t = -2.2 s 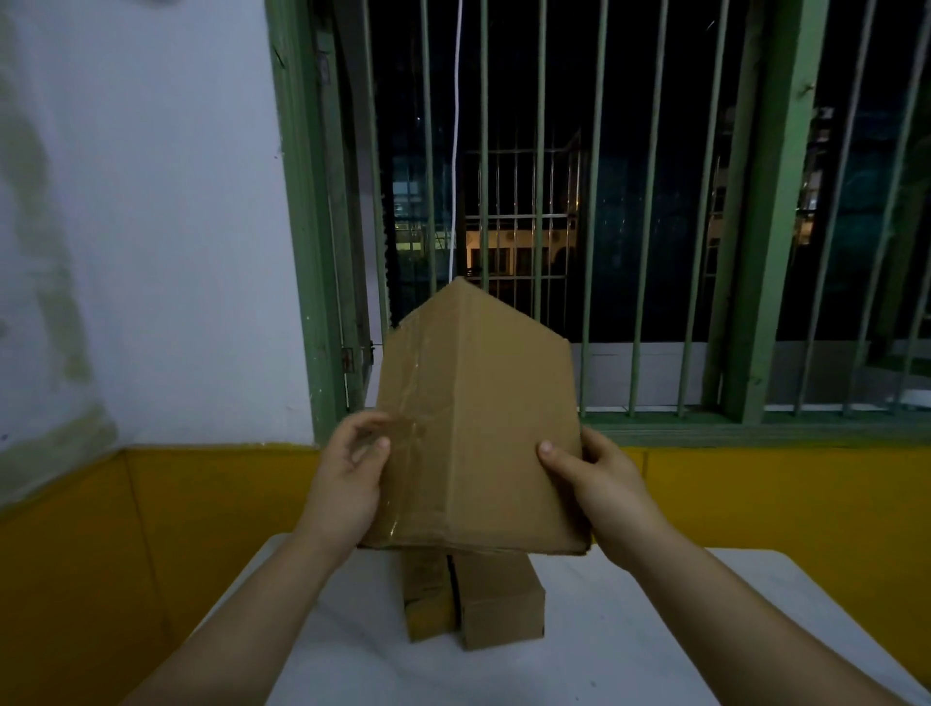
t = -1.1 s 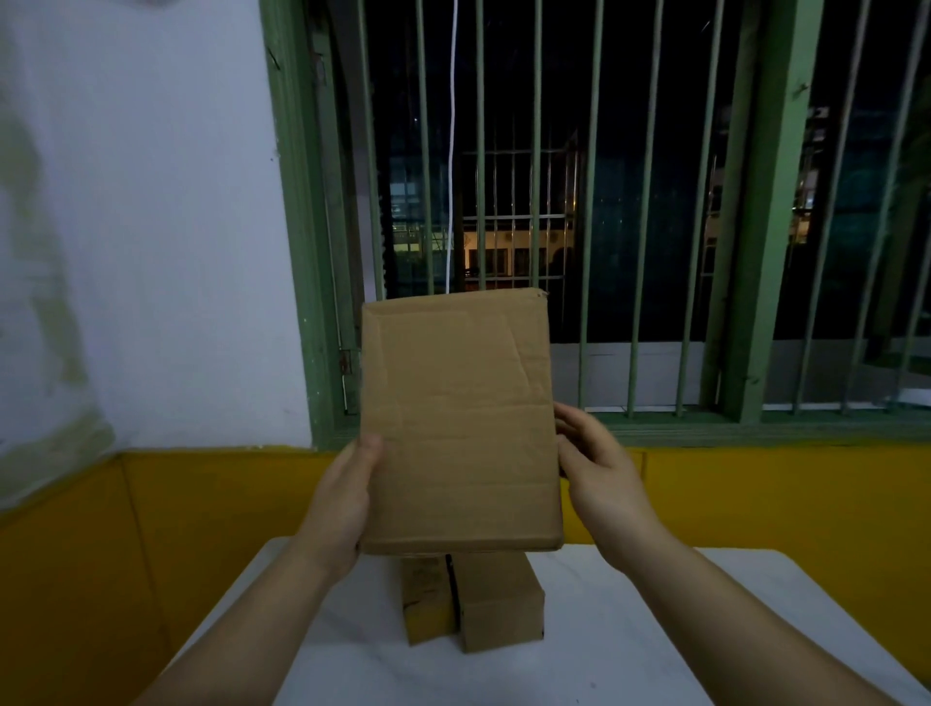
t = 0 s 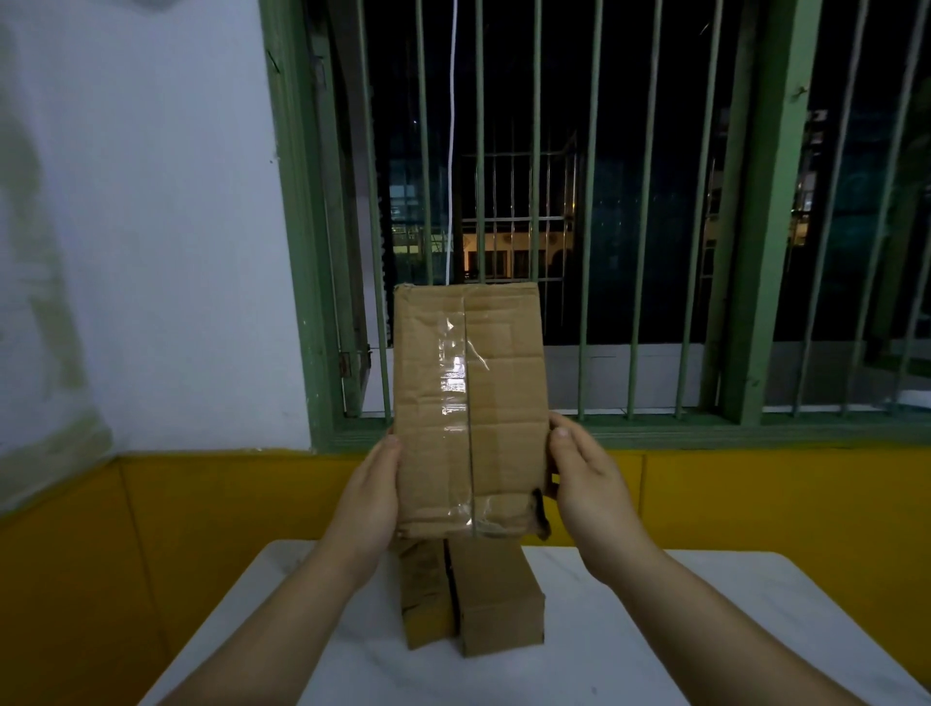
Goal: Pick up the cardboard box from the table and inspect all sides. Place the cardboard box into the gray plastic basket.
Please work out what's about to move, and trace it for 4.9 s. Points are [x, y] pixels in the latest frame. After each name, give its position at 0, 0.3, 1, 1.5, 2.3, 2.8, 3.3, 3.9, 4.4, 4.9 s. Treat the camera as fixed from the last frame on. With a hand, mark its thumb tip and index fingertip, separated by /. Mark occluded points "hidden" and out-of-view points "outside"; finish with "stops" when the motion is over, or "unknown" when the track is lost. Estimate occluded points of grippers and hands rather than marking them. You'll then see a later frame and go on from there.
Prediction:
brown cardboard box with shipping label and torn corner: [471, 412] [464, 416] [489, 429] [476, 418] [627, 450] outside outside outside outside outside
left hand: [390, 429]/[430, 425] [389, 432]/[425, 432] [393, 436]/[418, 434] [389, 434]/[420, 429] [535, 444]/[536, 417] outside outside outside outside outside
right hand: [550, 422]/[527, 409] [532, 435]/[518, 407] [560, 432]/[564, 404] [562, 424]/[563, 386] [728, 477]/[728, 432] outside outside outside outside outside

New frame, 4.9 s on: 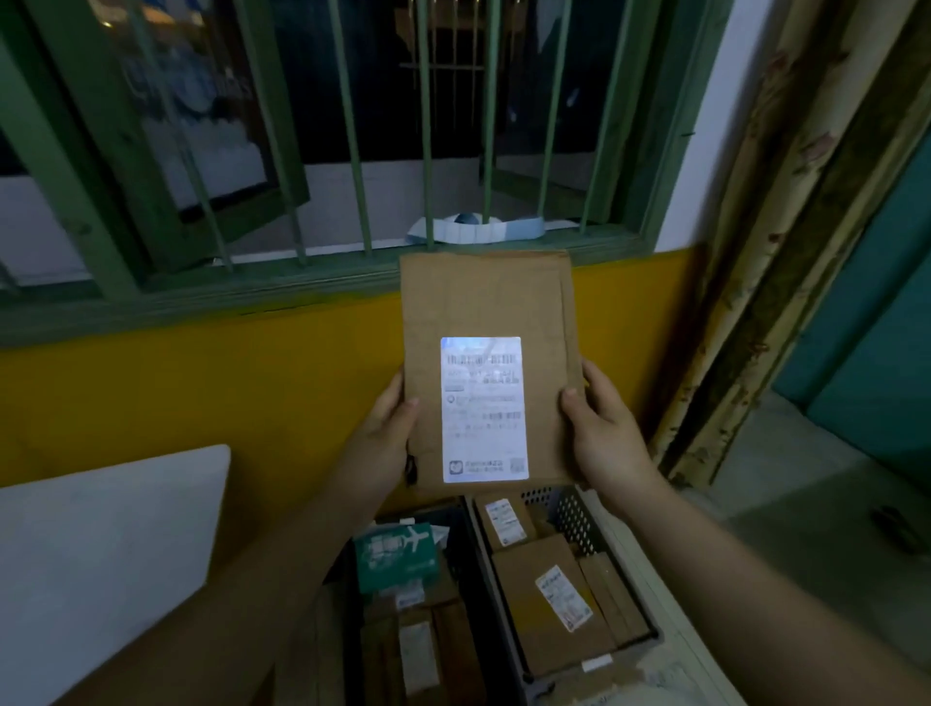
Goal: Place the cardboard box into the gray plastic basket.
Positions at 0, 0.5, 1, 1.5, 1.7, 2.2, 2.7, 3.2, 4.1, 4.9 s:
brown cardboard box with shipping label and torn corner: [490, 370] [515, 354] [603, 342] [590, 385] [581, 427] [562, 486] [555, 491] stops
left hand: [415, 391]/[407, 356] [454, 374]/[444, 348] [560, 355]/[545, 338] [559, 392]/[550, 377] [554, 432]/[544, 424] [541, 490]/[535, 483] [531, 493]/[533, 493] [531, 494]/[534, 494] [524, 500]/[530, 499] [521, 538]/[511, 507]
right hand: [566, 382]/[563, 345] [574, 359]/[564, 333] [651, 342]/[648, 321] [628, 383]/[622, 368] [615, 422]/[610, 409] [586, 483]/[581, 472] [577, 480]/[570, 472] [575, 481]/[577, 469] [539, 504]/[543, 471] [531, 516]/[519, 486]

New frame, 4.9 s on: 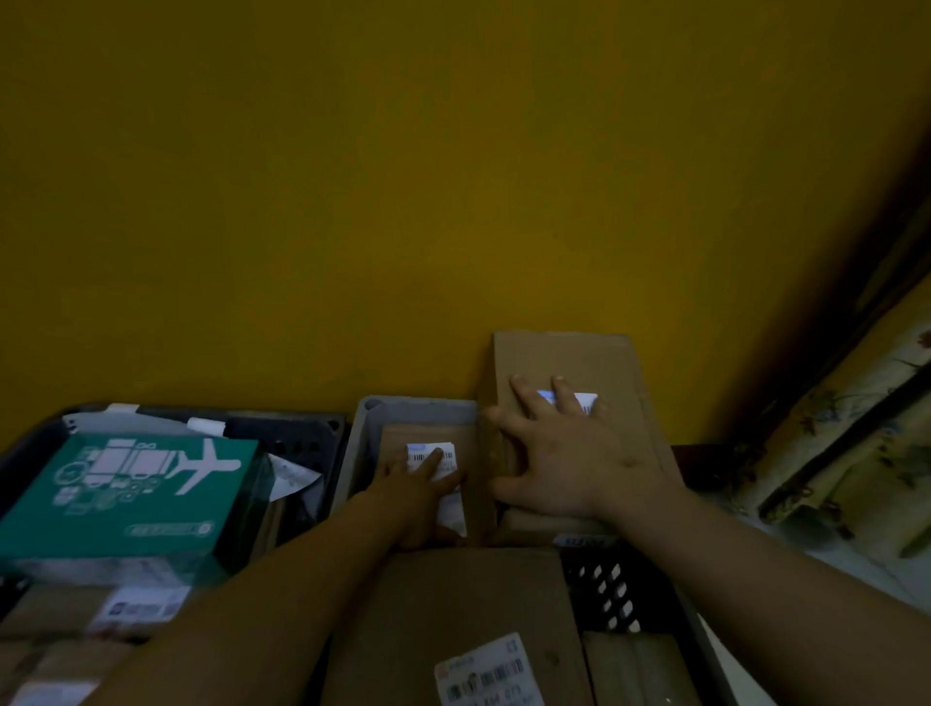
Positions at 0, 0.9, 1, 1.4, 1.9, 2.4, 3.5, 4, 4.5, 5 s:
brown cardboard box with shipping label and torn corner: [570, 434] [580, 425] [584, 427] [578, 432] [578, 431] [574, 439] [577, 458] stops
left hand: [461, 538]/[463, 464] [465, 532]/[463, 452] [467, 532]/[469, 454] [482, 535]/[488, 463] [470, 535]/[488, 464] [466, 536]/[484, 468] [464, 535]/[476, 473] [448, 403]/[448, 396] [508, 371]/[485, 348] [521, 387]/[488, 329]
right hand: [486, 479]/[479, 398] [514, 454]/[509, 374] [520, 455]/[511, 373] [502, 471]/[489, 386] [511, 467]/[502, 384] [497, 477]/[487, 399] [503, 381]/[529, 351] [514, 361]/[524, 349] [555, 384]/[577, 333] [570, 401]/[601, 336]

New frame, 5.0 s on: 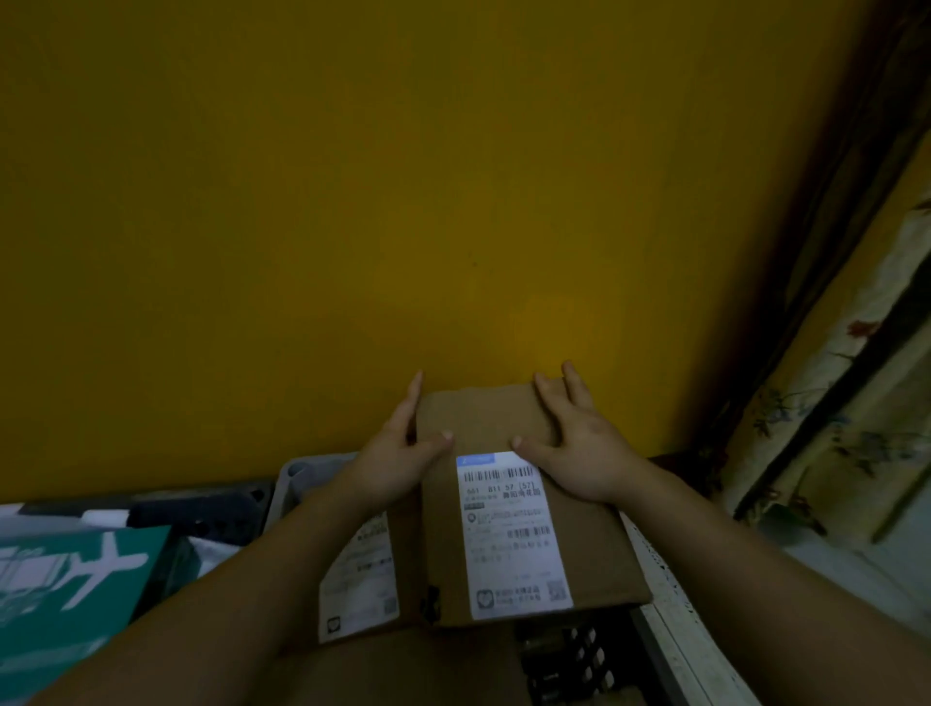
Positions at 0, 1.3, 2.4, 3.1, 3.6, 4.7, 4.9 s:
left hand: [454, 428]/[415, 368] [442, 410]/[423, 371] [421, 426]/[418, 423] [433, 429]/[422, 423] [423, 432]/[439, 439] [429, 428]/[415, 413] [431, 427]/[418, 416]
right hand: [507, 438]/[534, 363] [523, 414]/[552, 356] [534, 413]/[549, 371] [528, 417]/[550, 371] [540, 395]/[543, 372] [535, 424]/[527, 458] [531, 428]/[537, 436]

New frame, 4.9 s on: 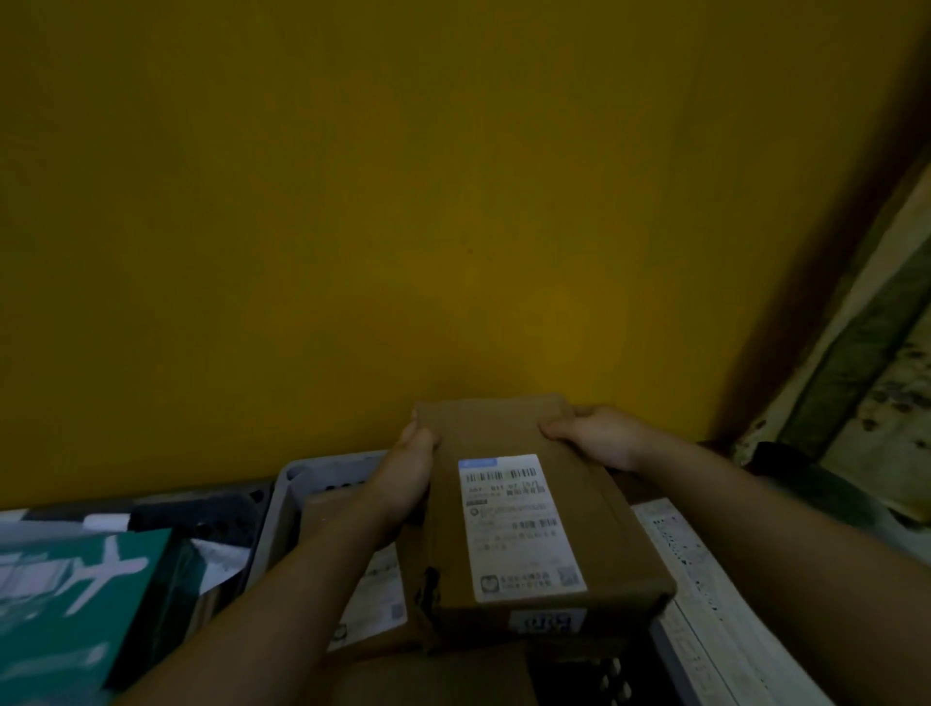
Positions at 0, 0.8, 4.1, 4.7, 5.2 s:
brown cardboard box with shipping label and torn corner: [532, 512] [529, 519] [528, 503] [545, 521] [546, 529]
left hand: [431, 425]/[419, 413] [456, 488]/[457, 472] [399, 619]/[417, 543] [435, 563]/[428, 487] [432, 559]/[424, 486]
right hand: [536, 424]/[544, 432] [493, 508]/[509, 432] [392, 522]/[410, 485] [413, 460]/[417, 445] [413, 473]/[422, 467]

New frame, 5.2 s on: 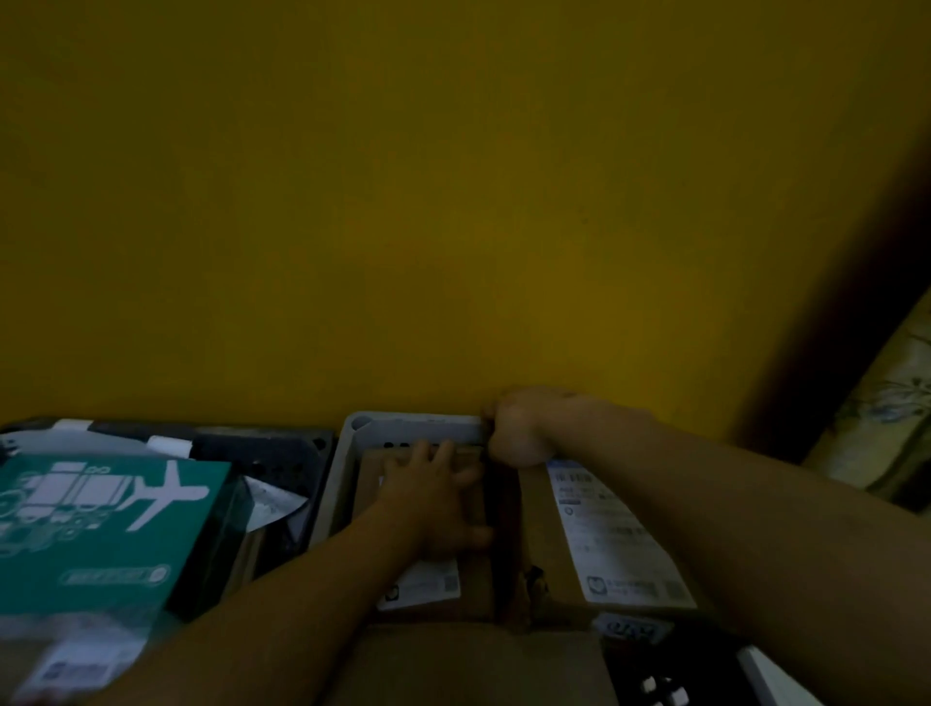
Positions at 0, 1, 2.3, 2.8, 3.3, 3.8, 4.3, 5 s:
brown cardboard box with shipping label and torn corner: [611, 521] [599, 514] [587, 531] [585, 527] stops
left hand: [489, 532]/[482, 458] [584, 561]/[561, 448] [574, 574]/[531, 464] [552, 619]/[489, 499] outside/[498, 606] outside/[451, 540] unknown
right hand: [485, 443]/[490, 438] [596, 550]/[602, 456] [582, 587]/[570, 482] [565, 622]/[564, 507] outside/[537, 598] outside/[648, 548] unknown

